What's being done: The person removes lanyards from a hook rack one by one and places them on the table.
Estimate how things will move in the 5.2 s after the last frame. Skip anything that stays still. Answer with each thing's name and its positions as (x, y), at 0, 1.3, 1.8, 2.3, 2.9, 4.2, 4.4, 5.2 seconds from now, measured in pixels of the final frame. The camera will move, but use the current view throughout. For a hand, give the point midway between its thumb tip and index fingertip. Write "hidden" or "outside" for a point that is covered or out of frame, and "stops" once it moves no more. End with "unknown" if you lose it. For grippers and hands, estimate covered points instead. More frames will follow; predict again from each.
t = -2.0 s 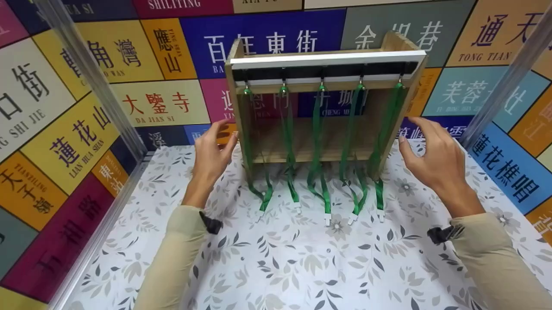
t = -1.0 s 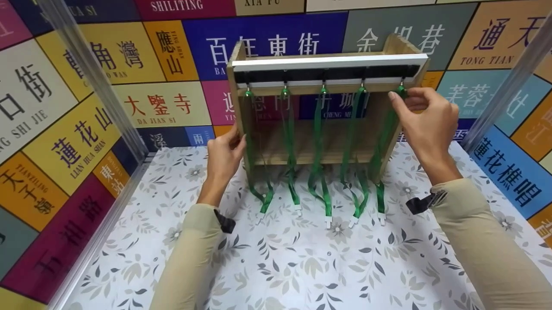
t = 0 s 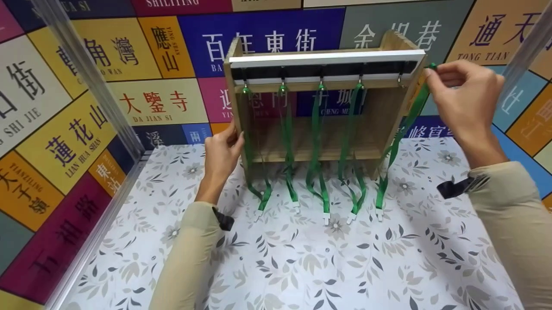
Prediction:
green lanyard: (400, 136) (423, 148) (407, 161) (410, 152) (445, 114) (414, 145) (421, 162) (413, 188)
right hand: (436, 66) (446, 81) (426, 120) (448, 113) (514, 36) (456, 110) (458, 127) (433, 140)

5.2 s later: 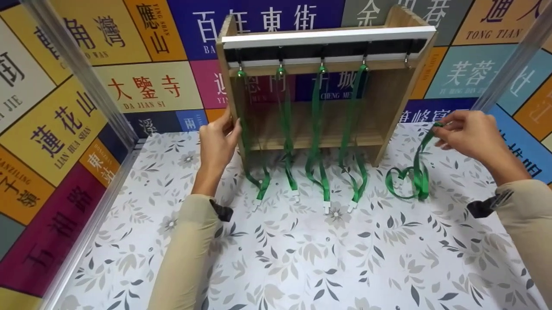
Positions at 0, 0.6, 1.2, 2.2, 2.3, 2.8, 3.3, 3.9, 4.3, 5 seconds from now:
green lanyard: (417, 175) (404, 178) (404, 183) stops
green lanyard: (348, 133) (348, 133) (348, 133) (348, 133) (348, 132) (355, 133) (369, 125) (384, 96) (398, 129) (372, 165)
right hand: (438, 125) (421, 151) (422, 184) (368, 81) (367, 76) (372, 68) (401, 39) (419, 28) (423, 81) (395, 97)

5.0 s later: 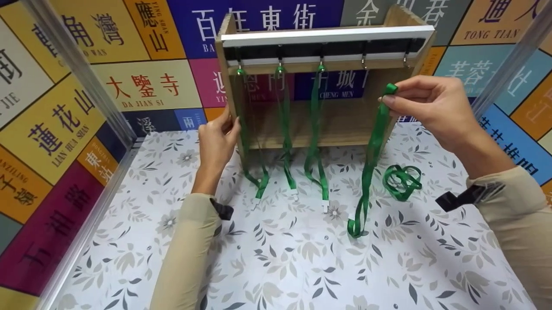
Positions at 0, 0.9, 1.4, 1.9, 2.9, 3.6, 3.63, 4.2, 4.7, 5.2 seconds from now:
green lanyard: (371, 164) (377, 164) (363, 198) (373, 198) (361, 204) (360, 195) stops
right hand: (394, 96) (393, 97) (383, 168) (393, 165) (372, 218) (388, 192) (389, 189) (362, 134) (333, 92) (320, 70)

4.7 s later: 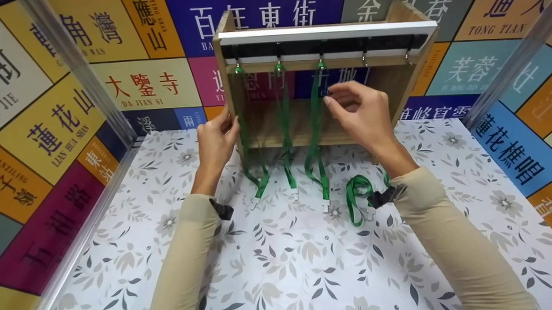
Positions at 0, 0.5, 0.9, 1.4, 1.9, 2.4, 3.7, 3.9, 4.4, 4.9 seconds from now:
green lanyard: (315, 132) (312, 132) (321, 135) (325, 121) (330, 124) (331, 128) (336, 182) (335, 186) (321, 180) (317, 189)
right hand: (333, 91) (320, 68) (329, 70) (344, 49) (343, 48) (354, 51) (351, 126) (351, 126) (336, 139) (328, 177)

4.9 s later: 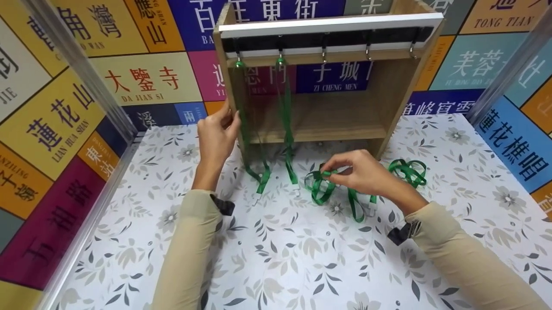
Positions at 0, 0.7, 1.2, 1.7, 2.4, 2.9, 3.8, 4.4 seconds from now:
green lanyard: (286, 125) (286, 125) (286, 125) (286, 125) (286, 126) (285, 127) (286, 178) (293, 174)
right hand: (330, 173) (340, 182) (338, 170) (303, 109) (282, 67) (284, 67) (299, 132) (297, 135)

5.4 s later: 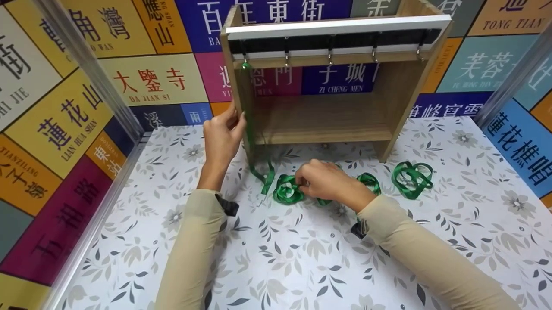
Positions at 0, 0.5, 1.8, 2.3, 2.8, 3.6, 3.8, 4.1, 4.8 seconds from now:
green lanyard: (251, 132) (251, 132) (251, 132) (251, 132) (251, 132) (251, 132) (250, 134) (251, 135) (257, 157)
right hand: (304, 185) (302, 173) (303, 177) (285, 174) (285, 123) (246, 78) (247, 73) (249, 74) (262, 121)

